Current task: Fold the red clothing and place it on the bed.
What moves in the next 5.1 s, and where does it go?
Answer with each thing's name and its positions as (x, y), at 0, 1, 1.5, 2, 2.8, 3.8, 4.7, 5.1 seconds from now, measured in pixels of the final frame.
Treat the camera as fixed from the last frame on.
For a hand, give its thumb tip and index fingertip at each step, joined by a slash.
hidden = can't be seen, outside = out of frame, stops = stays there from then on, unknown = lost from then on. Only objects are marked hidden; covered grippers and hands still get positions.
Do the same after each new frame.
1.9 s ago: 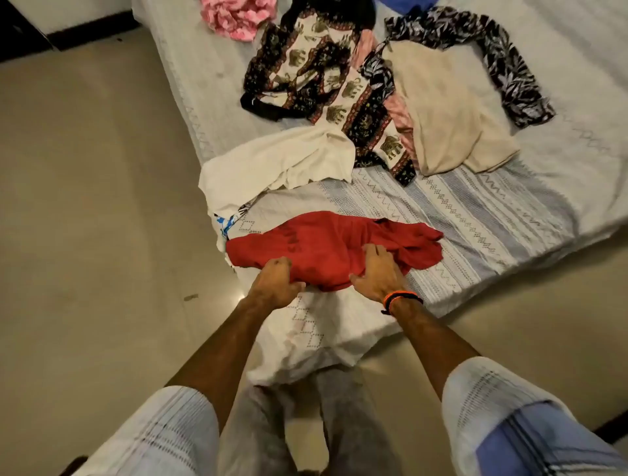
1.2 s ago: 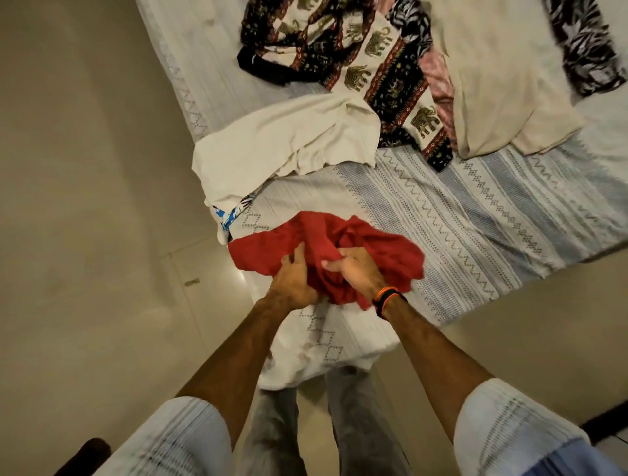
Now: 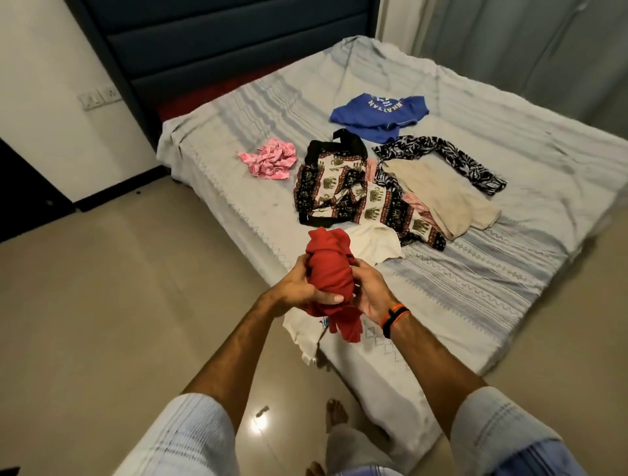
red garment: (332, 277) (303, 179) (294, 192) (294, 192) (294, 192) (294, 192) hidden hidden
white t-shirt: (371, 243) (371, 243) (334, 236) (339, 237) (315, 133) (308, 254) stops
elephant-print garment: (355, 198) (355, 198) (355, 198) (355, 198) (355, 198) (355, 211) (334, 227) (334, 227)
black and white leaf-print garment: (427, 147) (427, 147) (427, 147) (427, 147) (427, 147) (427, 147) (408, 145) (373, 149)
left hand: (342, 302)/(320, 256) (301, 178)/(293, 155) (320, 235)/(316, 232) (328, 252)/(331, 246) (321, 120)/(329, 105) (343, 165)/(344, 159) (366, 163)/(364, 154) (369, 154)/(366, 141)
right hand: (345, 272)/(337, 261) (325, 215)/(331, 215) (342, 253)/(352, 256) (333, 249)/(337, 249) (351, 156)/(359, 160) (370, 177)/(378, 179) (390, 153)/(398, 146) (365, 151)/(362, 147)

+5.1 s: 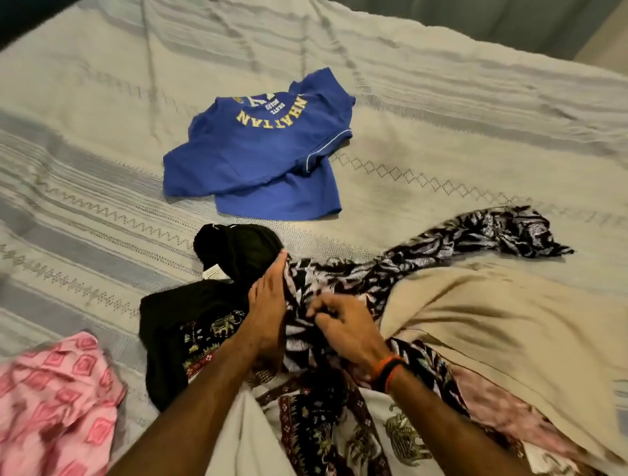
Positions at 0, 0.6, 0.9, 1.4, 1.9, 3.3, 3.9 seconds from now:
elephant-print garment: (329, 427) (329, 427) (329, 427) (329, 427) (329, 427) (329, 427) outside
black and white leaf-print garment: (329, 287) (304, 330) (438, 293) stops
blue lettered shirt: (265, 149) (265, 149) (265, 149) (264, 156) (286, 270) outside outside
beige t-shirt: (510, 339) (510, 339) (510, 339) (510, 339) (510, 339) (510, 339) (525, 379)
salmon pink garment: (500, 407) (500, 407) (500, 407) (500, 407) (500, 407) (500, 407) outside
left hand: (323, 303)/(291, 252) (257, 297)/(261, 256) (263, 282)/(264, 240) (260, 290)/(261, 245) (234, 336)/(195, 290) (478, 454)/(479, 346) outside/(426, 442)
right hand: (318, 318)/(307, 321) (287, 267)/(281, 258) (283, 217)/(281, 185) (280, 212)/(277, 209) (268, 377)/(275, 383) (521, 451)/(579, 380) outside

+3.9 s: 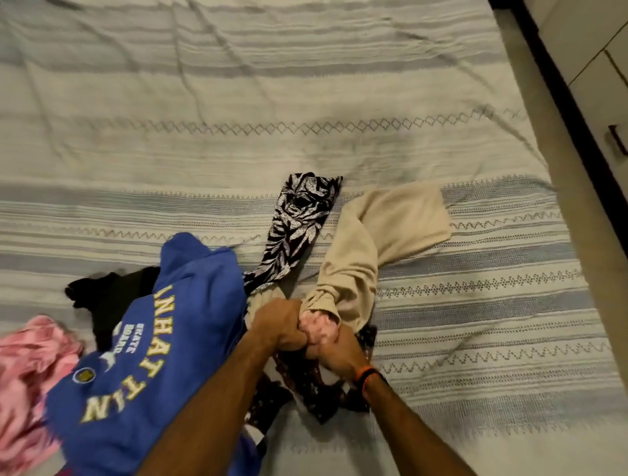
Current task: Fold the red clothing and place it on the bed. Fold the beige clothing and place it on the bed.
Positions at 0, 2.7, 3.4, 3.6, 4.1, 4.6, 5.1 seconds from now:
elephant-print garment: (314, 388) outside outside stops
black and white leaf-print garment: (294, 226) (23, 293) (44, 293) stops
blue lettered shirt: (157, 358) outside outside stops
beige t-shirt: (365, 250) outside outside outside outside hidden outside
salmon pink garment: (318, 326) outside outside outside stops
left hand: (302, 337)/(298, 310) outside outside outside outside unknown
right hand: (301, 360)/(309, 339) outside outside outside outside unknown

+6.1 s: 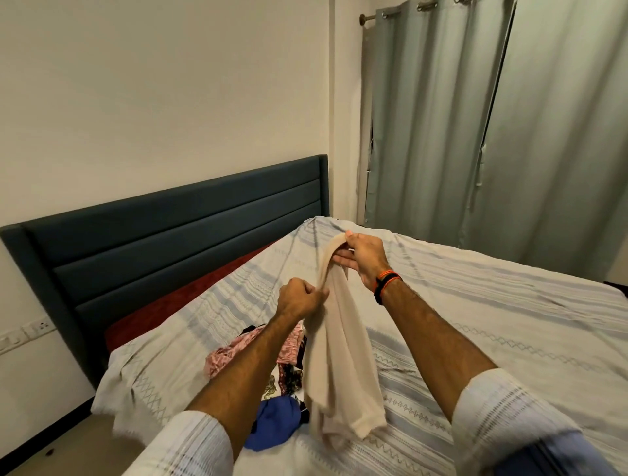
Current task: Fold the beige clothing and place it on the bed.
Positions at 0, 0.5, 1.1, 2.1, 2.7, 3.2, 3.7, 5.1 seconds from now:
beige t-shirt: (339, 353) (336, 370) (346, 335) (345, 313) (351, 305) (344, 312) (361, 306) (376, 305)
left hand: (328, 288)/(316, 296) (347, 252)/(343, 275) (335, 259)/(329, 261) (336, 226)/(337, 233) (350, 262)/(345, 253) (367, 219)/(364, 225) (356, 256)/(340, 267) (328, 236)/(322, 231)
right hand: (349, 233)/(341, 237) (346, 248)/(348, 258) (348, 247)/(353, 248) (370, 222)/(372, 225) (362, 212)/(366, 215) (355, 239)/(362, 233) (382, 212)/(382, 220) (418, 207)/(439, 230)

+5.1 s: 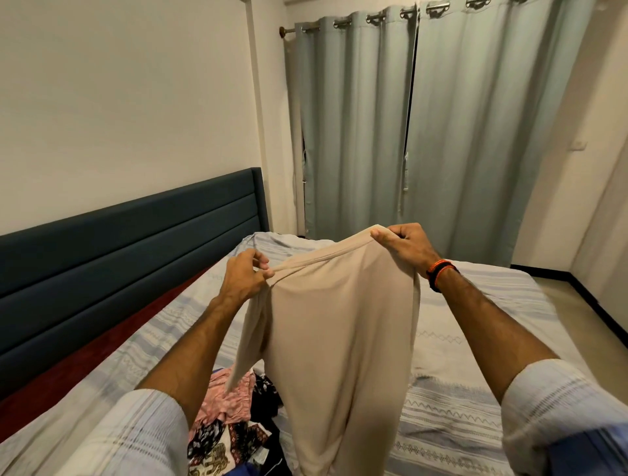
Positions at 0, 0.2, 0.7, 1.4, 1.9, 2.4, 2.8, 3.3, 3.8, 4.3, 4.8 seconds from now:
beige t-shirt: (339, 348) (337, 350) (346, 347) (352, 348) (352, 348) (344, 343) (340, 338) (342, 368) (343, 361) (343, 355) (323, 365)
left hand: (272, 270)/(265, 264) (263, 271)/(272, 274) (286, 269)/(278, 271) (282, 241)/(277, 241) (288, 242)/(280, 244) (270, 229)/(269, 231) (261, 217)/(265, 226) (289, 252)/(274, 262) (281, 236)/(275, 248) (277, 240)/(276, 263) (321, 240)/(322, 248)
right hand: (372, 229)/(396, 252) (373, 225)/(396, 247) (371, 224)/(395, 245) (410, 249)/(417, 257) (424, 239)/(435, 257) (426, 237)/(428, 245) (427, 223)/(429, 233) (413, 261)/(429, 270) (402, 255)/(428, 267) (409, 248)/(418, 253) (323, 260)/(327, 259)

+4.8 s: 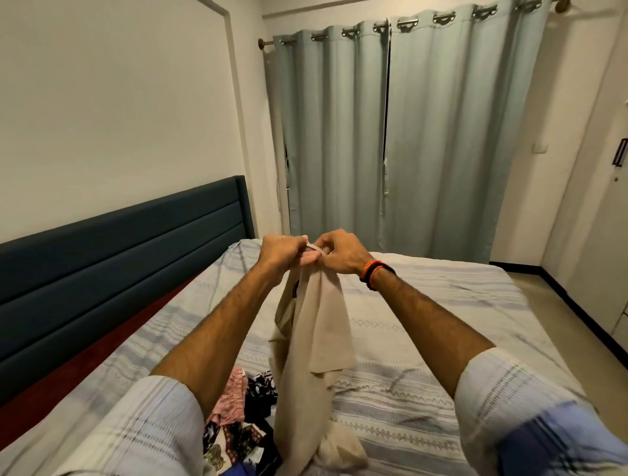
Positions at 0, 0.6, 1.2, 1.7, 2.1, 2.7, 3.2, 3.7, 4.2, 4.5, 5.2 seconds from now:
beige t-shirt: (312, 353) (327, 349) (325, 331) (336, 349) (344, 355) (335, 344) (336, 352) (332, 349) (339, 357) (338, 359) (334, 346)
left hand: (306, 239)/(307, 246) (312, 232)/(308, 238) (290, 309)/(290, 312) (277, 261)/(275, 265) (281, 254)/(274, 263) (278, 227)/(275, 242) (286, 236)/(279, 249) (288, 244)/(284, 259) (327, 244)/(326, 258) (333, 255)/(335, 261) (329, 250)/(320, 252)
right hand: (308, 257)/(312, 257) (309, 251)/(315, 239) (341, 204)/(343, 212) (376, 229)/(382, 232) (387, 240)/(390, 240) (393, 229)/(393, 234) (388, 234)/(388, 239) (360, 236)/(374, 252) (329, 239)/(329, 251) (329, 243)/(325, 253) (324, 249)/(320, 249)

